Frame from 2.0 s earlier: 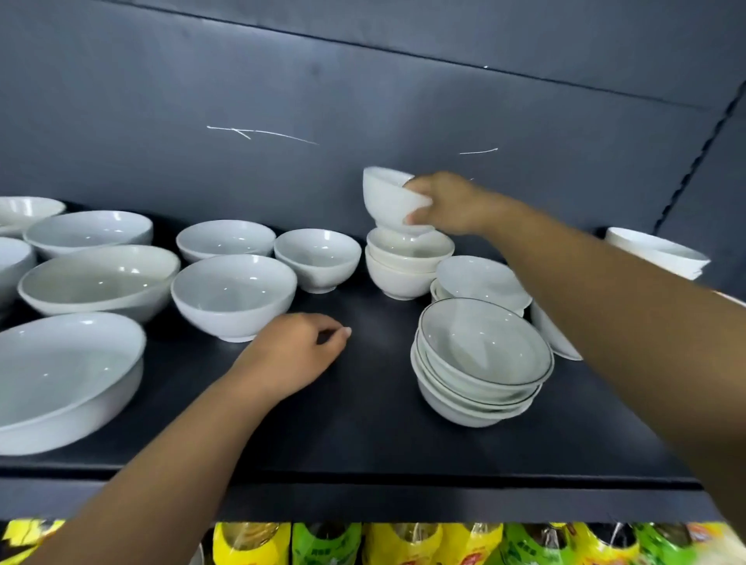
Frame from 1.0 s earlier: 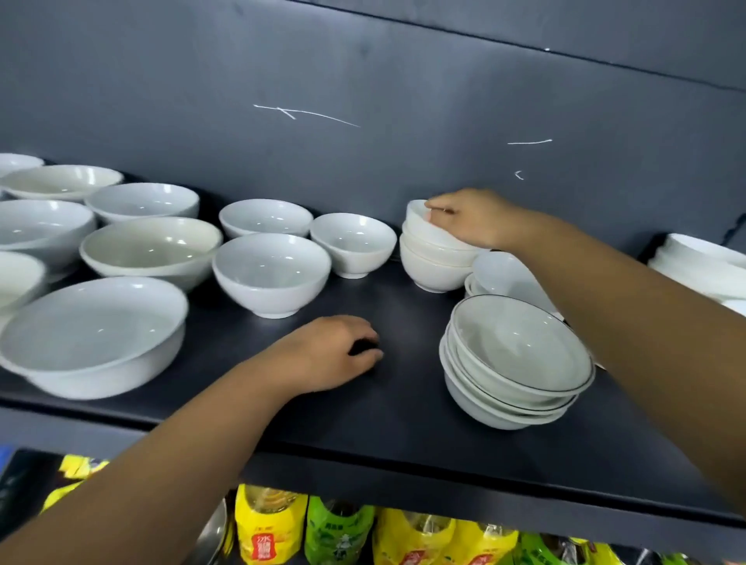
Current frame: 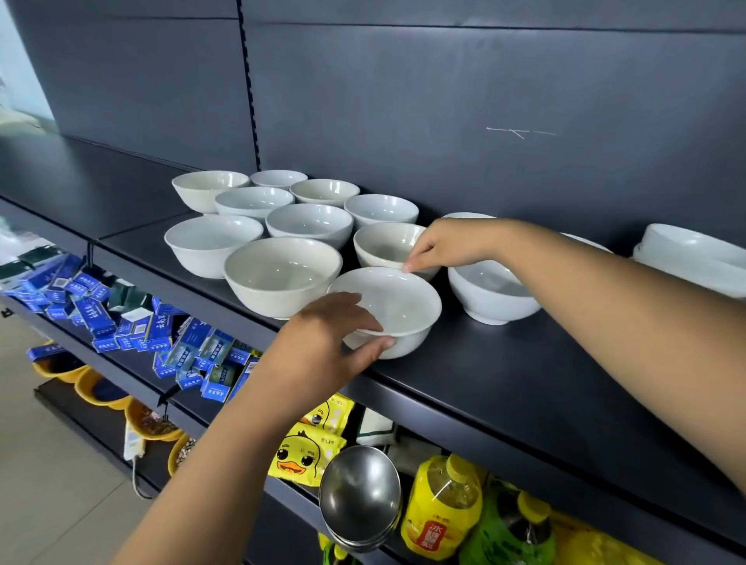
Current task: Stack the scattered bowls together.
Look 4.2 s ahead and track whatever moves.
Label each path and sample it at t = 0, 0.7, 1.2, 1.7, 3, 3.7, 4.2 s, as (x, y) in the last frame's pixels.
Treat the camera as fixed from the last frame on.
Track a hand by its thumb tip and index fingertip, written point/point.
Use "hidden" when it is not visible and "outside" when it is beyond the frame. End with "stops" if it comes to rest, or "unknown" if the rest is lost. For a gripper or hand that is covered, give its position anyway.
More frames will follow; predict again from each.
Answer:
cream ceramic bowl: (390, 247) (408, 200) (523, 170) outside (743, 236) hidden hidden
left hand: (391, 339)/(375, 333) (405, 310)/(393, 283) (549, 158)/(496, 159) outside/(730, 159) outside/(687, 217) (248, 246)/(242, 245) (269, 305)/(262, 252)
right hand: (398, 267)/(420, 275) (424, 165)/(416, 171) (576, 132)/(571, 146) outside outside (311, 240)/(318, 236) (293, 316)/(306, 307)

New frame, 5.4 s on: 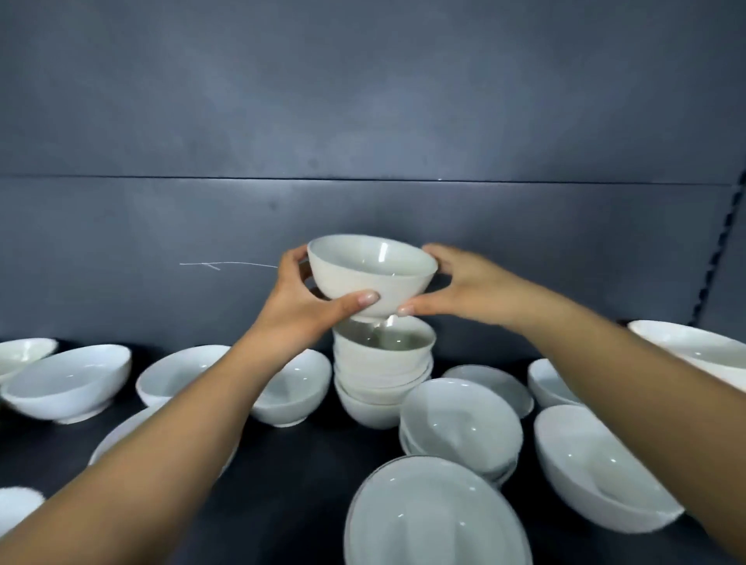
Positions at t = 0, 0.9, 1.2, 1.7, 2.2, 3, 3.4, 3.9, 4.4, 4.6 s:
cream ceramic bowl: (372, 274) (382, 325) stops
stack of dark-rimmed shallow bowls: (435, 518) (435, 518) (435, 518) (435, 518) (441, 563) (309, 494) (303, 485) stops
white footed bowl: (128, 436) (128, 436) (128, 436) (128, 436) (128, 436) (128, 436) (128, 436) (138, 461) (134, 426) (174, 360)
white flared bowl: (16, 508) (16, 508) (16, 508) (16, 508) (16, 508) (16, 508) (16, 508) outside (116, 492) (154, 468)
left hand: (378, 296)/(326, 243) (387, 347)/(357, 307) (387, 352)/(360, 304) (356, 375)/(327, 327) outside/(393, 510) (282, 511)/(286, 443) (169, 517)/(185, 494) outside outside/(56, 442) outside/(118, 426)
right hand: (394, 314)/(398, 273) (396, 347)/(400, 317) (400, 344)/(399, 324) (444, 408)/(452, 340) outside/(471, 502) (313, 513)/(340, 453) (326, 508)/(350, 478) (123, 503)/(144, 460) (131, 436)/(141, 428) (170, 361)/(173, 340)

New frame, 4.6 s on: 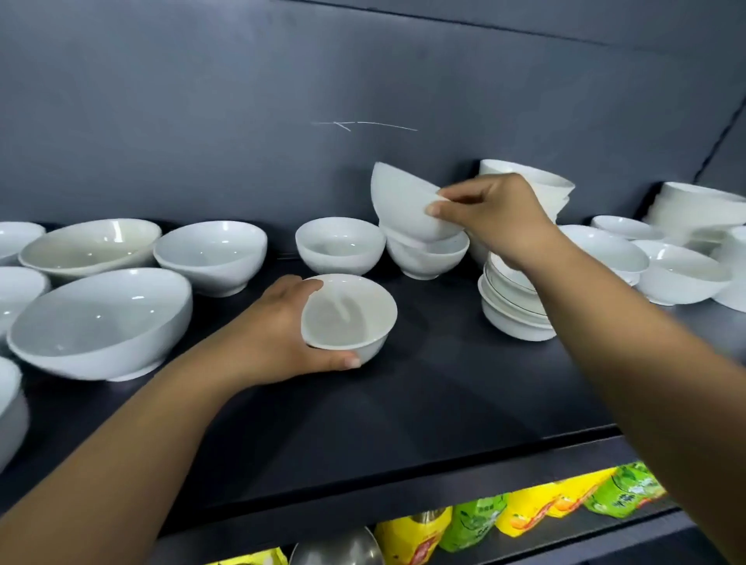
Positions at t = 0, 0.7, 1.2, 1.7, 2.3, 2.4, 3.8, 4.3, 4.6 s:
white footed bowl: (410, 205) (411, 223) (431, 222) stops
white flared bowl: (347, 317) (341, 304) (323, 306) (323, 300) (438, 300) (485, 300) (627, 272) (493, 293) (660, 336)
left hand: (368, 365)/(337, 276) (343, 338)/(324, 256) (324, 308)/(294, 253) (310, 253)/(337, 273) (487, 335)/(452, 235) (583, 339)/(556, 277) (643, 289)/(592, 262) (703, 336)/(530, 261) outside/(679, 283)
right hand: (423, 202)/(423, 182) (414, 231)/(416, 225) (373, 233)/(378, 214) (352, 266)/(338, 276) (577, 311)/(477, 250) (651, 320)/(526, 256) outside/(727, 239) outside/(570, 256) outside

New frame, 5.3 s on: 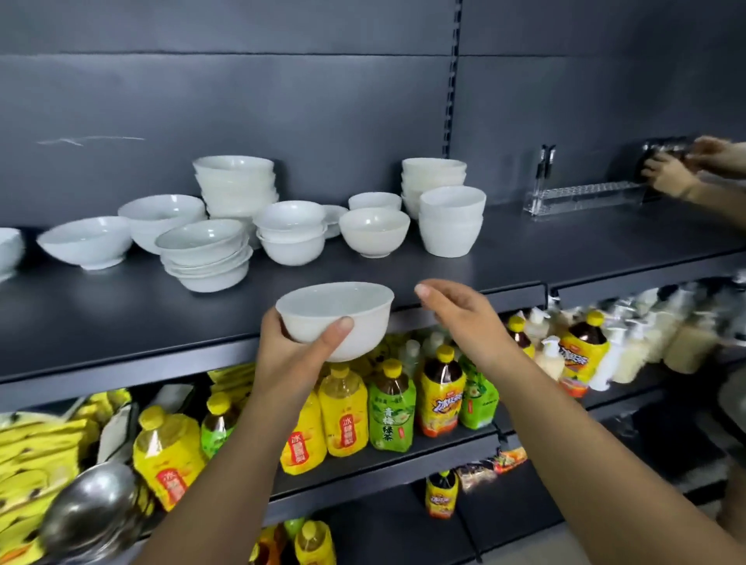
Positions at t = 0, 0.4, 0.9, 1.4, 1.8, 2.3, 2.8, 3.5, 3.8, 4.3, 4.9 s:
white flared bowl: (337, 318) (277, 332) (279, 190) (289, 202) (289, 215) (294, 206) (295, 206) (289, 210) stops
dark-rimmed shallow bowl: (333, 219) (333, 219) (333, 219) (333, 219) (333, 219) (331, 217) (326, 200) (272, 136) (202, 169) (193, 221) (205, 229)
left hand: (347, 317)/(305, 293) (293, 332)/(251, 311) (303, 186)/(253, 163) (296, 217)/(279, 191) (297, 224)/(267, 195) (309, 224)/(306, 227) (310, 223)/(304, 231) (270, 162)/(222, 96) (216, 181)/(129, 151) (198, 236)/(177, 208) (218, 277)/(160, 220)
right hand: (413, 286)/(410, 283) (396, 316)/(404, 288) (312, 198)/(303, 187) (308, 218)/(302, 199) (323, 178)/(328, 180) (327, 214)/(347, 202) (333, 184)/(337, 184) (287, 109)/(291, 118) (228, 184)/(212, 159) (213, 239)/(192, 216) (264, 249)/(270, 203)

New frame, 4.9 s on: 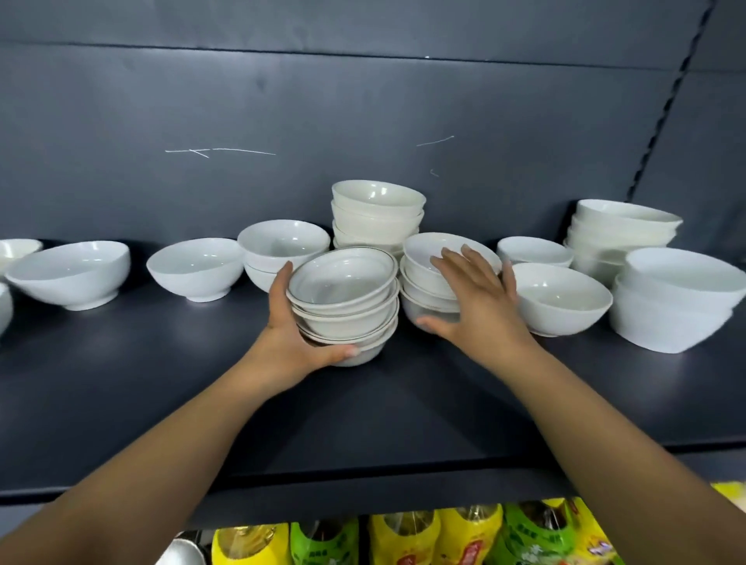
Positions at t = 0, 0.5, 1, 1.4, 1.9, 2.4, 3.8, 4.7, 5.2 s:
stack of dark-rimmed shallow bowls: (346, 319) (342, 319) (375, 313) (399, 305) (412, 298) (409, 298) (401, 304) stops
white flared bowl: (441, 259) (461, 245) (458, 232) stops
dark-rimmed shallow bowl: (343, 280) (338, 280) (371, 278) (395, 273) (409, 267) (406, 267) (396, 271) stops
stack of white flared bowls: (429, 301) (449, 286) (449, 272) (464, 270) stops
white straight-sided bowl: (535, 252) (535, 252) (535, 252) (535, 252) (524, 250) (554, 205) (696, 251) (701, 252) (692, 254)
stack of white straight-sided bowls: (674, 299) (674, 299) (674, 299) (674, 299) (674, 299) (674, 299) (674, 299) (715, 308) (695, 309)
off-white round bowl: (559, 298) (559, 298) (559, 298) (559, 298) (559, 298) (559, 298) (530, 291) (527, 264) (542, 292)
left hand: (353, 348)/(288, 261) (350, 352)/(294, 261) (386, 345)/(325, 256) (413, 337)/(360, 255) (442, 347)/(379, 255) (429, 346)/(380, 253) (690, 311)/(633, 242) (557, 280)/(524, 262) (569, 308)/(545, 298)
right hand: (416, 315)/(427, 252) (452, 289)/(463, 268) (439, 274)/(460, 265) (511, 233)/(520, 233) (509, 260)/(521, 261) (552, 185)/(554, 182) (701, 268)/(718, 282) (661, 313)/(718, 258) (661, 314)/(686, 273)

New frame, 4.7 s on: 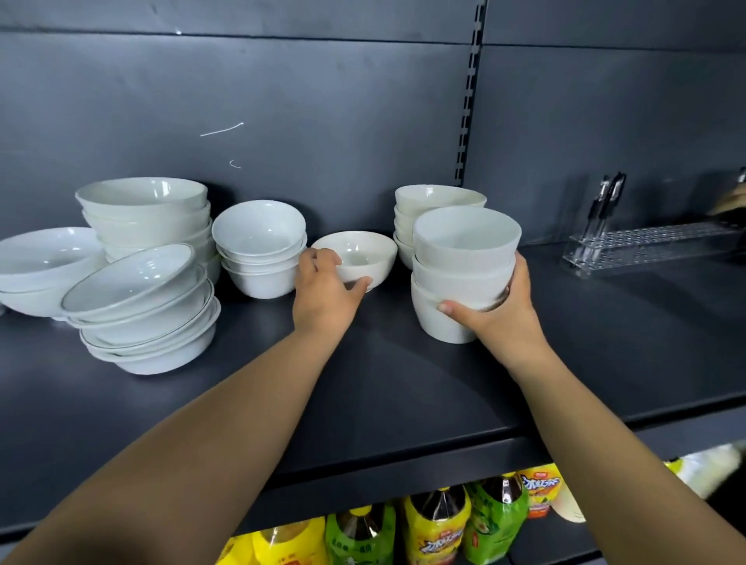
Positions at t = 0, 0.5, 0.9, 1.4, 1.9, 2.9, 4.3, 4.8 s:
white straight-sided bowl: (466, 238) (464, 240) (363, 229) (342, 213) (328, 203) stops
stack of white straight-sided bowls: (459, 297) (458, 299) (365, 283) (349, 260) (342, 240) stops
off-white round bowl: (356, 259) (349, 289) (273, 324) (263, 342) (254, 344) outside (15, 244) (25, 241)
left hand: (365, 275)/(334, 258) (351, 306)/(319, 298) (274, 362)/(235, 346) (259, 401)/(214, 372) (233, 381)/(192, 356) outside outside/(24, 238) outside/(7, 226)
right hand: (437, 304)/(491, 242) (437, 305)/(478, 259) (339, 286)/(385, 254) (326, 258)/(382, 253) (329, 258)/(381, 265) outside (61, 268)/(85, 236) (43, 211)/(87, 183)

